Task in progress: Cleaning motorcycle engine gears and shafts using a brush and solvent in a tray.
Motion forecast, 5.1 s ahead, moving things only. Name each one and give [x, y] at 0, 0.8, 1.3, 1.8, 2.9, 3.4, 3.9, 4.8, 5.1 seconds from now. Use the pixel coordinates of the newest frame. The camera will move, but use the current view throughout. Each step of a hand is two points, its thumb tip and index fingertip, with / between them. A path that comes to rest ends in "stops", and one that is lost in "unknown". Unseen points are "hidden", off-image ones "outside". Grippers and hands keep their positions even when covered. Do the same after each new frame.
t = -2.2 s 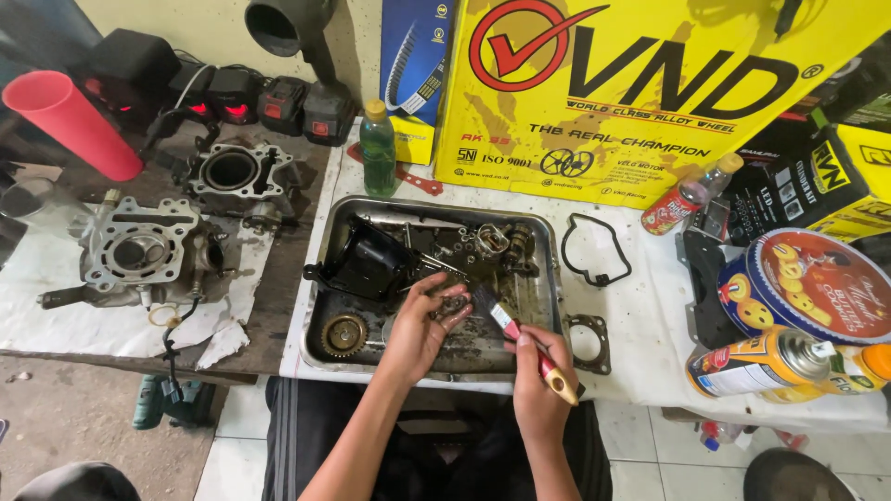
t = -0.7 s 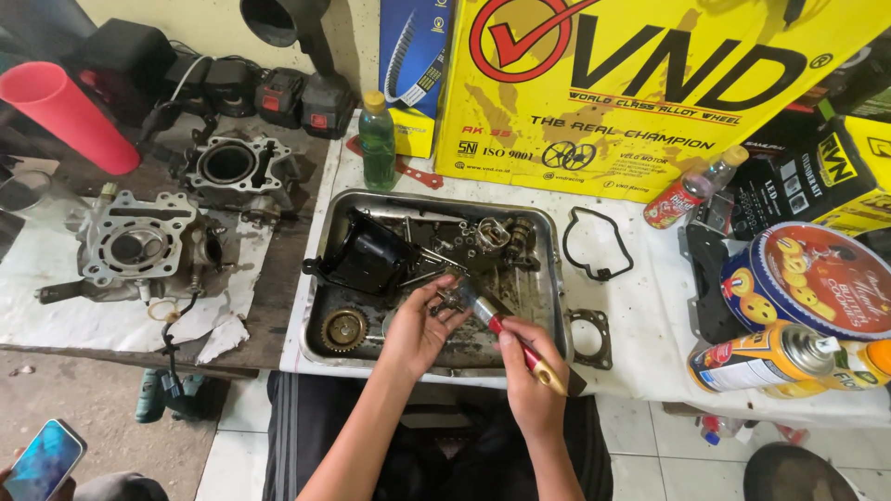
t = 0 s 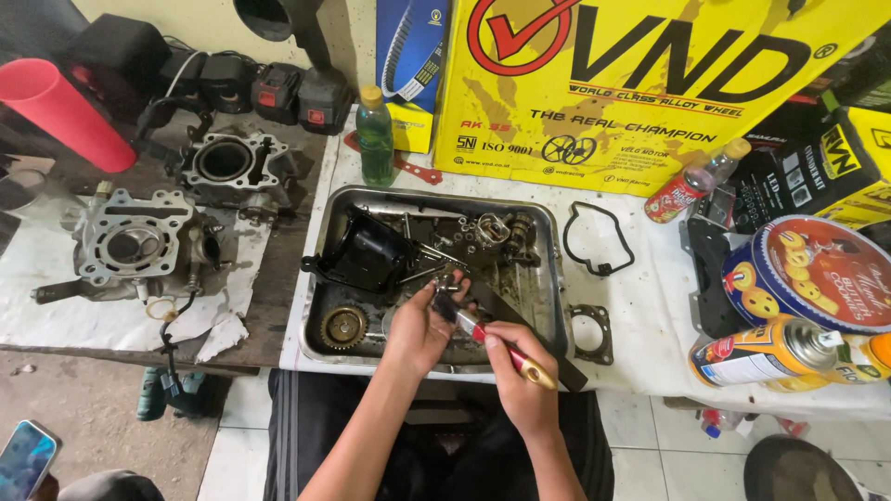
red-handled paintbrush: [490, 340] [503, 334] [508, 330] [515, 332] [514, 337] [509, 334] [505, 332] [516, 338] [507, 331]
left hand: [426, 287]/[444, 276] [431, 284]/[459, 270] [436, 286]/[450, 278] [437, 285]/[444, 288] [439, 290]/[439, 287] [449, 299]/[434, 273] [451, 306]/[442, 271] [452, 301]/[458, 285] [438, 289]/[428, 280]
right hand: [488, 342]/[482, 332] [504, 340]/[500, 328] [516, 341]/[510, 325] [526, 335]/[519, 319] [511, 340]/[508, 327] [508, 340]/[507, 326] [503, 343]/[504, 328] [519, 344]/[516, 329] [513, 341]/[507, 327]

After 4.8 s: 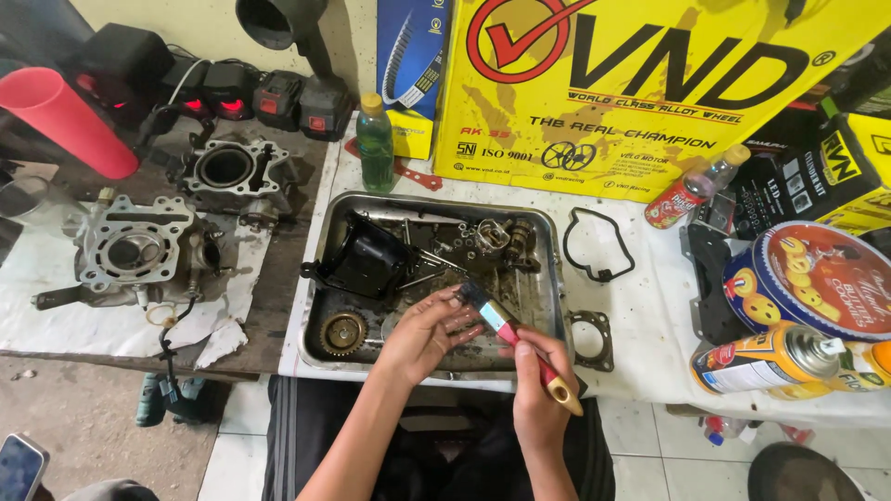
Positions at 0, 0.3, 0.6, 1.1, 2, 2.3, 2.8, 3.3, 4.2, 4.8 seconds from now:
red-handled paintbrush: [517, 344] [507, 337] [511, 336] [555, 331] [488, 347] [498, 353] stops
small metal engine parts (rocker arm): [457, 301] [440, 287] [423, 282] [350, 333] [344, 324] stops
small metal engine parts (short shafts and rocker arm): hidden hidden hidden hidden hidden hidden hidden hidden [465, 254] [491, 277]
left hand: [452, 307]/[458, 290] [439, 294]/[429, 286] [427, 290]/[416, 279] [354, 350]/[330, 343] [413, 276]/[407, 268] [432, 248]/[429, 249] [439, 250]/[441, 250] [438, 252]/[440, 251] [468, 242]/[466, 233] [489, 281]/[484, 263]
right hand: [520, 350]/[516, 335] [513, 347]/[507, 333] [513, 345]/[508, 333] [556, 329]/[551, 322] [495, 379]/[495, 366] [515, 384]/[523, 366] [526, 305]/[529, 297] [524, 275]/[532, 259] [488, 297]/[495, 272] [483, 306]/[494, 283]

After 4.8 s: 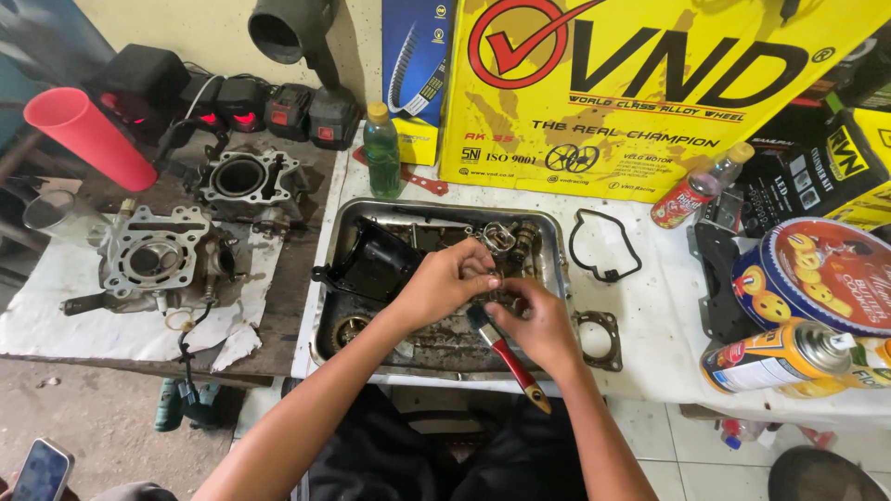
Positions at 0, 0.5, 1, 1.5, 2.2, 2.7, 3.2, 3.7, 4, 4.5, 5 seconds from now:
red-handled paintbrush: [507, 356] [507, 356] [507, 356] [507, 356] [507, 356] [507, 356] [507, 356] [504, 342] [506, 302] [491, 271] [485, 306]
small metal engine parts (short shafts and rocker arm): [497, 283] [491, 283] [494, 297] [499, 304] [499, 300] [493, 285] [460, 307] [446, 292] [451, 286] [448, 287] [441, 298]
left hand: [495, 286]/[489, 269] [485, 277]/[496, 262] [484, 298]/[487, 295] [486, 307]/[490, 285] [493, 297]/[491, 287] [488, 278]/[493, 261] [451, 287]/[457, 280] [438, 285]/[436, 270] [446, 277]/[435, 266] [444, 273]/[439, 266] [427, 278]/[435, 270]
right hand: [490, 312]/[500, 289] [492, 309]/[502, 286] [486, 313]/[496, 291] [486, 317]/[492, 301] [487, 312]/[497, 294] [493, 305]/[505, 285] [492, 316]/[497, 295] [522, 382]/[516, 361] [499, 300]/[508, 289] [487, 272]/[492, 264] [489, 312]/[491, 304]

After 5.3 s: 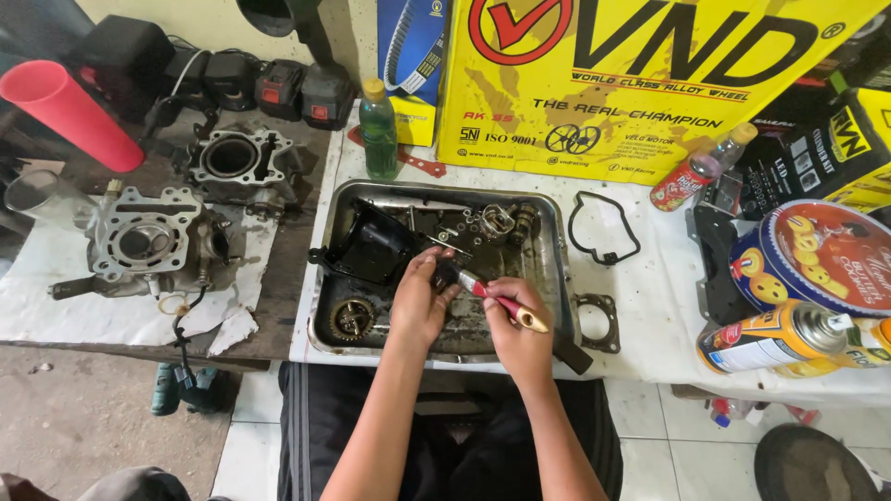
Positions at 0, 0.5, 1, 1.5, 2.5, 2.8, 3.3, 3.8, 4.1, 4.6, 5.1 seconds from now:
red-handled paintbrush: [487, 292] [490, 294] [500, 295] [516, 291] [521, 291] [521, 294] [521, 289] [515, 292] [521, 294] [520, 295] [515, 299]
left hand: [427, 257]/[436, 249] [431, 261]/[440, 250] [430, 261]/[437, 251] [423, 259]/[435, 252] [432, 260]/[438, 256] [434, 258]/[440, 254] [445, 263]/[448, 250] [433, 260]/[443, 253] stops
right hand: [487, 297]/[488, 293] [491, 298]/[490, 294] [497, 298]/[496, 295] [519, 294]/[518, 292] [527, 295]/[524, 292] [527, 294]/[525, 292] [524, 293]/[521, 290] [515, 293]/[514, 291] [521, 294]/[519, 293] stops

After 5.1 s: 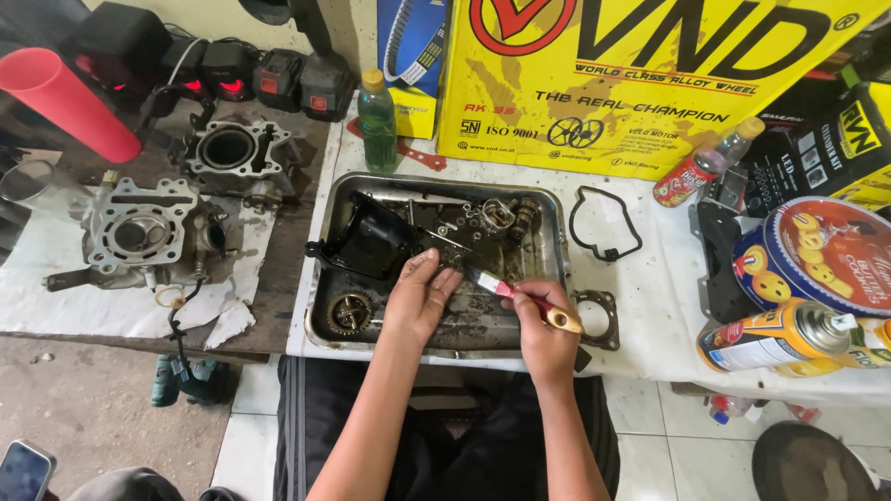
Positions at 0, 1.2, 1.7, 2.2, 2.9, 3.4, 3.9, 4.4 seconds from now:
red-handled paintbrush: [514, 294] [489, 299] [499, 303] [480, 302] [493, 289] [490, 293] [502, 293] [505, 294]
small metal engine parts (short shafts and rocker arm): [448, 260] [449, 259] [449, 260] [448, 257] [444, 275] [449, 280] [447, 278] [441, 270]
left hand: [433, 250]/[427, 257] [445, 253]/[441, 252] [438, 253]/[432, 255] [436, 252]/[438, 249] [428, 248]/[453, 252] [449, 278]/[462, 261] [437, 264]/[443, 254] [425, 261]/[430, 251]
right hand: [518, 294]/[516, 292] [490, 300]/[489, 297] [497, 301]/[495, 299] [483, 305]/[483, 300] [498, 294]/[497, 290] [496, 295]/[497, 291] [503, 298]/[503, 294] [502, 299]/[502, 294]

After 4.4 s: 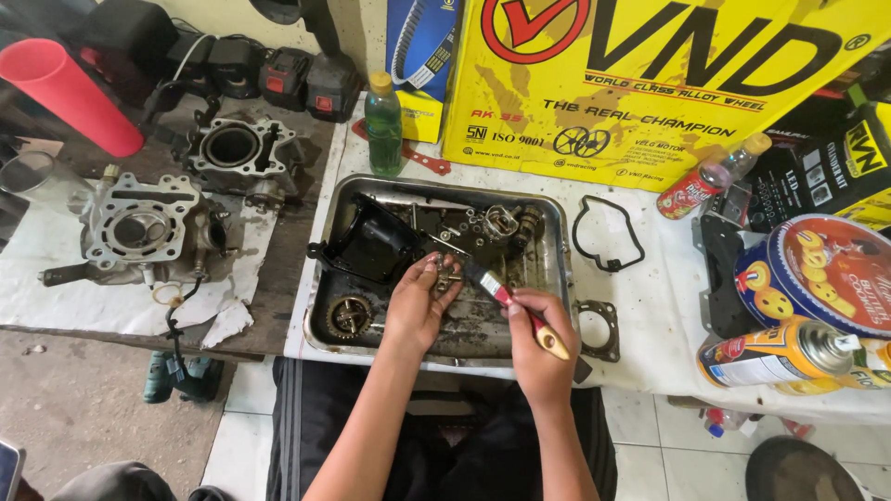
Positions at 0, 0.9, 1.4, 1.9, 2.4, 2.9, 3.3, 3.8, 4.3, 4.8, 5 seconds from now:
left hand: [430, 265]/[435, 255] [428, 267]/[444, 267] [428, 265]/[445, 267] [430, 262]/[441, 270] [422, 257]/[446, 267] [419, 258]/[447, 266] [417, 262]/[444, 269] [435, 259]/[441, 268] [440, 261]/[449, 246] [462, 279]/[471, 255] [463, 280]/[465, 259]
right hand: [508, 308]/[508, 303] [518, 309]/[516, 301] [506, 314]/[508, 304] [509, 317]/[509, 307] [507, 322]/[509, 312] [518, 315]/[518, 306] [508, 322]/[510, 311] [529, 317]/[531, 307] [517, 319]/[520, 309] [520, 312]/[525, 301] [525, 314]/[526, 302]

